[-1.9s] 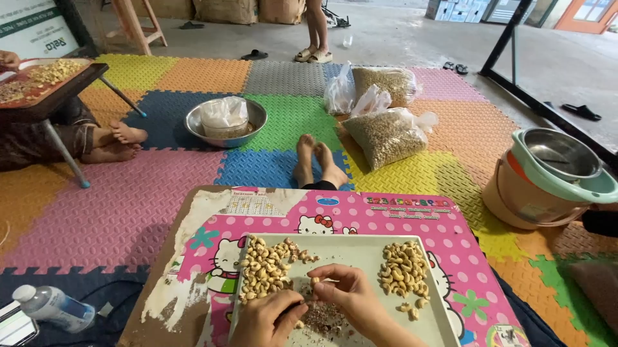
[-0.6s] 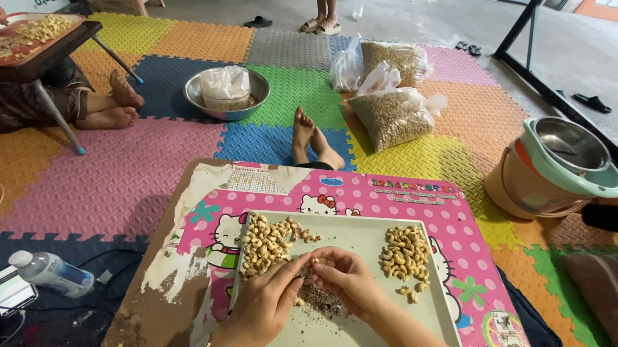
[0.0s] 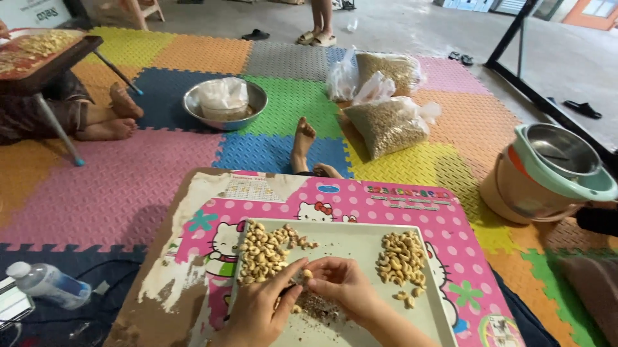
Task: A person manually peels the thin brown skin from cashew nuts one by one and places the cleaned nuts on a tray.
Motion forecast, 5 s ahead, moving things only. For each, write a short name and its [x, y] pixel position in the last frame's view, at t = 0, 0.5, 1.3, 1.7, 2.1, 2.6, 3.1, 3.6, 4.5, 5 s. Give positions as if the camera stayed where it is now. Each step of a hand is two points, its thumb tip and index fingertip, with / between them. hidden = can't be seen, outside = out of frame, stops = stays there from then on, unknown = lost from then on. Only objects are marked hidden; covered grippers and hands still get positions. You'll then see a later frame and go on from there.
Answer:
right hand: [311, 285]/[306, 271] [316, 270]/[306, 265] [318, 271]/[309, 265] [317, 275]/[308, 261] [317, 281]/[311, 264] [315, 283]/[312, 266] [314, 285]/[311, 268] [316, 281]/[307, 268] stops

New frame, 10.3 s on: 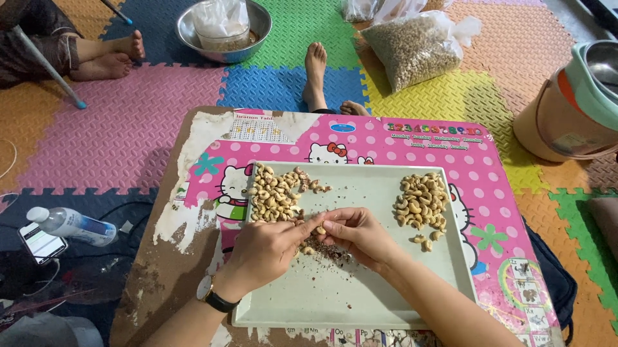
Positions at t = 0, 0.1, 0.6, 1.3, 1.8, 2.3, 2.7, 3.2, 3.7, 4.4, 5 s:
small dark-handled peeling knife: [308, 236] [308, 236] [309, 236] [305, 230] [301, 233] [297, 236] [291, 235] [292, 239] [300, 237] [301, 245] [273, 224]
cashew nut: [321, 230] [320, 230] [322, 231] [319, 228] [319, 231] [315, 237] [315, 239] [340, 223] [439, 212] hidden hidden
left hand: [292, 238]/[322, 213] [292, 237]/[323, 213] [299, 238]/[324, 214] [300, 232]/[319, 205] [304, 235]/[300, 236] [293, 238]/[304, 215] [290, 234]/[301, 214] [298, 238]/[302, 211] [299, 239]/[306, 218] [297, 244]/[310, 222] [281, 220]/[281, 191]
right hand: [327, 226]/[319, 220] [327, 226]/[318, 221] [327, 227]/[319, 220] [327, 229]/[320, 218] [325, 236]/[322, 229] [321, 245]/[316, 235] [320, 246]/[315, 236] [347, 226]/[339, 222] [442, 219]/[441, 209] [334, 239]/[317, 231] [340, 212]/[327, 205]

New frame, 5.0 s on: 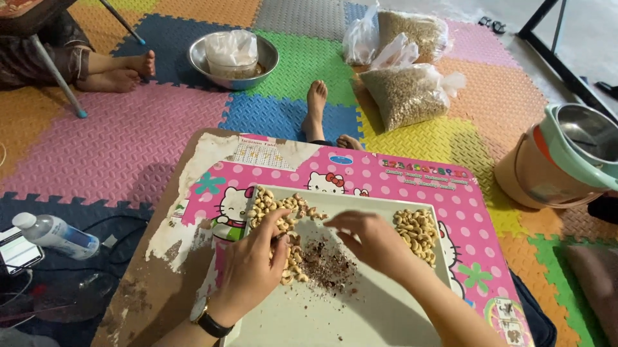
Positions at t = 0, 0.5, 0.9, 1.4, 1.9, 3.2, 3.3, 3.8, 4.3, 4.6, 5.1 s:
small dark-handled peeling knife: [275, 240] [277, 237] [285, 241] [296, 244] [312, 240] [314, 254] stops
cashew nut: hidden hidden [294, 220] [329, 227] [330, 239] [324, 246] stops
left hand: [282, 237]/[287, 208] [284, 238]/[285, 212] [296, 244]/[296, 220] [302, 250]/[305, 225] [310, 248]/[321, 224] [308, 256]/[331, 230] [309, 255]/[330, 229] [299, 251]/[327, 227] [297, 250]/[326, 229] [303, 256]/[323, 229] [308, 257]/[327, 227]
right hand: [338, 233]/[326, 226] [289, 222]/[293, 220] [296, 229]/[293, 222] [337, 231]/[327, 220] [337, 240]/[325, 230] [331, 247]/[326, 241] [330, 247]/[325, 241] [331, 245]/[325, 242] [331, 248]/[320, 241] [333, 249]/[326, 238] [331, 251]/[327, 238]

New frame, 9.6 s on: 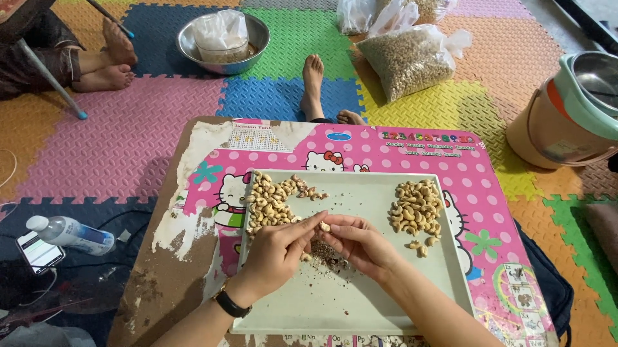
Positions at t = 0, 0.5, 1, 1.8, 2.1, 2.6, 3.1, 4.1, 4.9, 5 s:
small dark-handled peeling knife: [312, 234] [311, 235] [311, 234] [312, 233] [300, 228] [304, 233] [292, 213] [300, 220] [311, 232] [311, 232]
cashew nut: [324, 227] [326, 226] [324, 228] [324, 225] [325, 227] [329, 229] [401, 204] hidden hidden hidden
left hand: [307, 237]/[327, 210] [300, 235]/[322, 211] [305, 235]/[324, 211] [306, 234]/[323, 207] [298, 232]/[322, 210] [306, 234]/[299, 236] [294, 221]/[290, 216] [296, 227]/[305, 207] [307, 237]/[323, 209] [305, 238]/[323, 208]
right hand: [336, 228]/[324, 220] [335, 227]/[326, 223] [335, 232]/[329, 221] [335, 230]/[326, 220] [336, 231]/[327, 221] [335, 239]/[328, 224] [405, 211]/[403, 194] [321, 229]/[314, 223] [333, 227]/[326, 222] [333, 228]/[326, 223]

